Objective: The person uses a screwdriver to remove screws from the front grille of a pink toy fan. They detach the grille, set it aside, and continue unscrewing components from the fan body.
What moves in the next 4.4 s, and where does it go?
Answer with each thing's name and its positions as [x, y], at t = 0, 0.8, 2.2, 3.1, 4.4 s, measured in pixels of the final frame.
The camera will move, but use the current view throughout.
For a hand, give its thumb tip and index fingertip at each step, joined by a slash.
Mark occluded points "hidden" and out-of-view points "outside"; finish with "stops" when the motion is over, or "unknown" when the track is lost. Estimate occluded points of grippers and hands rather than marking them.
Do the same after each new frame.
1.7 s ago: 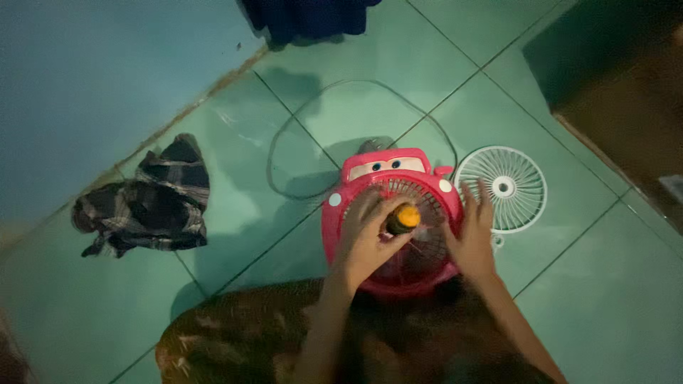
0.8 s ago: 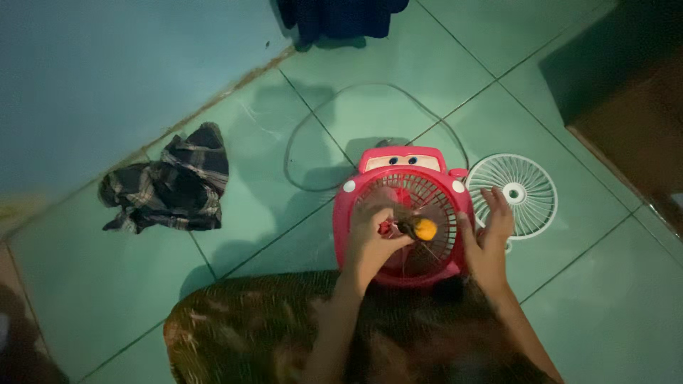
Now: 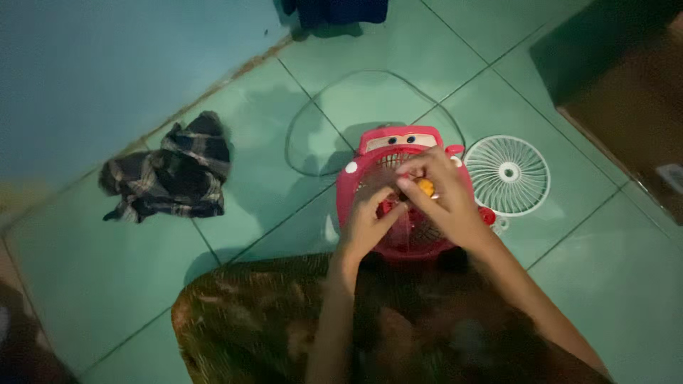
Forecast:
screwdriver with black and yellow handle: [419, 190] [421, 201] hidden [423, 195] [415, 205]
pink car-shaped toy fan: [403, 194] [403, 194] [413, 209] stops
left hand: [405, 207]/[399, 190] [419, 215]/[418, 186] [401, 236]/[398, 212] [402, 238]/[393, 207] [405, 232]/[392, 203]
right hand: [404, 187]/[407, 175] [410, 209]/[426, 185] [398, 202]/[422, 180] [409, 201]/[426, 169] [413, 201]/[424, 182]

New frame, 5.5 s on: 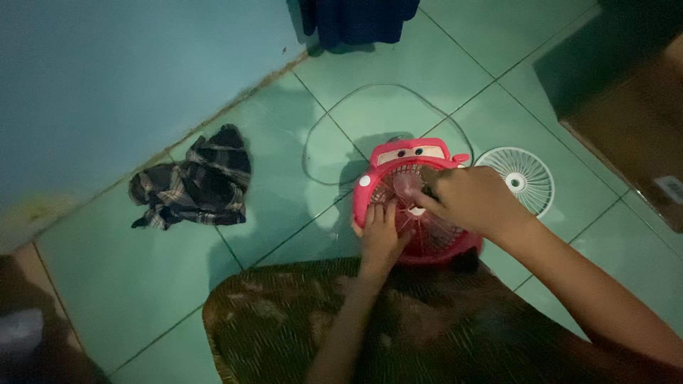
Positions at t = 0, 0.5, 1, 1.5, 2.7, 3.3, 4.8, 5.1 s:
right hand: [414, 198]/[433, 178] [419, 189]/[430, 181] [419, 190]/[428, 178] [421, 190]/[429, 181] [418, 191]/[436, 182] [423, 199]/[428, 176] [426, 185]/[438, 160] [421, 203]/[431, 172]

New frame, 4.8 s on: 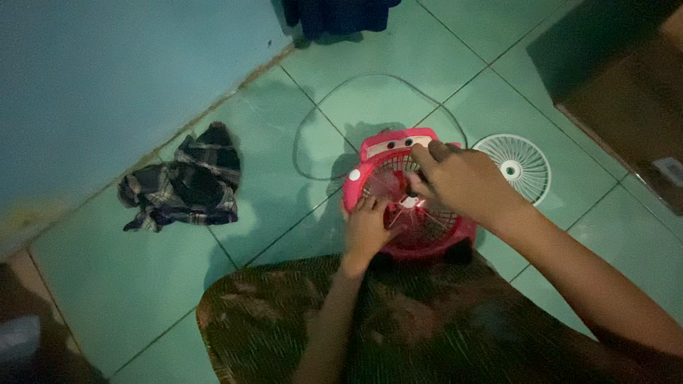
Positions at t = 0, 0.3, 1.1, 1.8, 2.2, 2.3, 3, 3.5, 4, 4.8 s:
left hand: [403, 229]/[385, 200] [398, 229]/[387, 200] [406, 230]/[390, 188] [398, 227]/[387, 199] [397, 223]/[385, 199] [404, 228]/[386, 198] [402, 223]/[386, 198] [398, 223]/[385, 197] [405, 229]/[385, 199] [398, 226]/[389, 195]
right hand: [415, 176]/[426, 151] [411, 195]/[419, 163] [410, 181]/[414, 152] [406, 180]/[410, 149] [406, 178]/[409, 147] [409, 182]/[419, 161] [407, 180]/[419, 156] [409, 186]/[420, 171] [407, 175]/[420, 149] [411, 174]/[415, 149]

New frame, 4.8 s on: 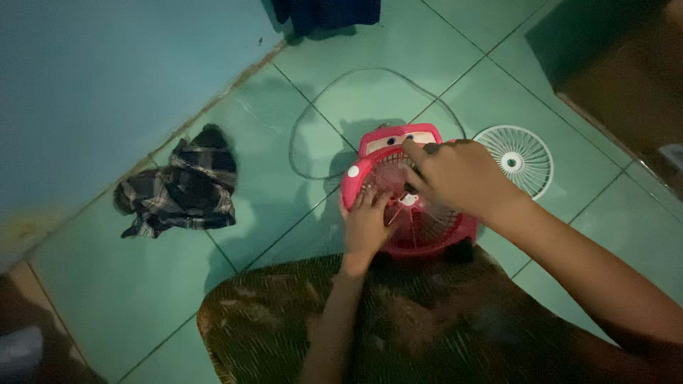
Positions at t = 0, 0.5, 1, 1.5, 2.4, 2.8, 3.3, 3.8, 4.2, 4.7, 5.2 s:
right hand: [409, 170]/[413, 145] [409, 176]/[422, 155] [413, 170]/[417, 149] [413, 169]/[415, 146] [411, 199]/[405, 146] [413, 169]/[422, 142] [407, 171]/[410, 147] [408, 168]/[410, 146] [408, 193]/[409, 146] [408, 204]/[399, 152] [411, 196]/[405, 143]

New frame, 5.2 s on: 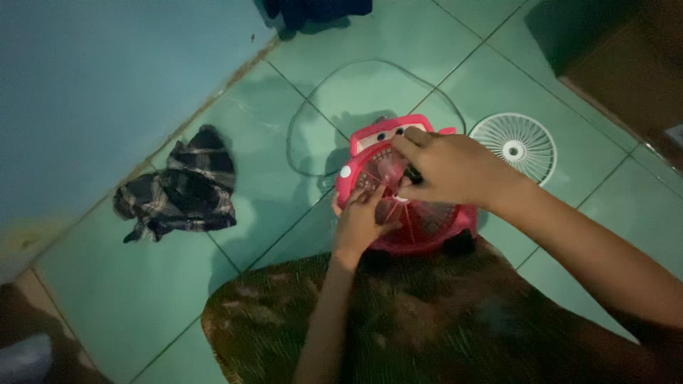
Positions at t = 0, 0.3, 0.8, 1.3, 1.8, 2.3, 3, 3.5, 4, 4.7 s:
left hand: [403, 226]/[384, 182] [403, 222]/[381, 191] [400, 221]/[377, 193] [407, 218]/[382, 188] [408, 226]/[381, 194] [401, 215]/[385, 187] [402, 216]/[373, 190] [403, 210]/[377, 188] [399, 208]/[377, 191] [400, 204]/[388, 194]
right hand: [405, 193]/[398, 138] [400, 166]/[398, 139] [402, 170]/[409, 144] [402, 160]/[403, 127] [405, 173]/[412, 141] [406, 180]/[409, 137] [412, 185]/[410, 142] [407, 184]/[417, 145] [410, 188]/[411, 147] [410, 185]/[401, 148]

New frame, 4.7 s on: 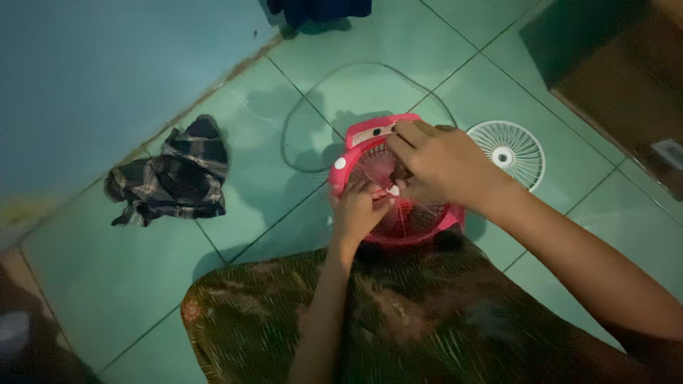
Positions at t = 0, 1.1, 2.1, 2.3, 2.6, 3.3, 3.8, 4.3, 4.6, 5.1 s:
screwdriver with black and yellow handle: [402, 174] [391, 183] [393, 169] [391, 175] [394, 177] [383, 182] [376, 167] [378, 161] [382, 164] [383, 153]
right hand: [401, 181]/[394, 144] [400, 197]/[381, 172] [402, 190]/[380, 155] [392, 198]/[373, 181] [381, 167]/[385, 178] [422, 148]/[421, 148] [434, 199]/[435, 185] [432, 182]/[432, 153] [377, 182]/[403, 160] [379, 177]/[395, 148]

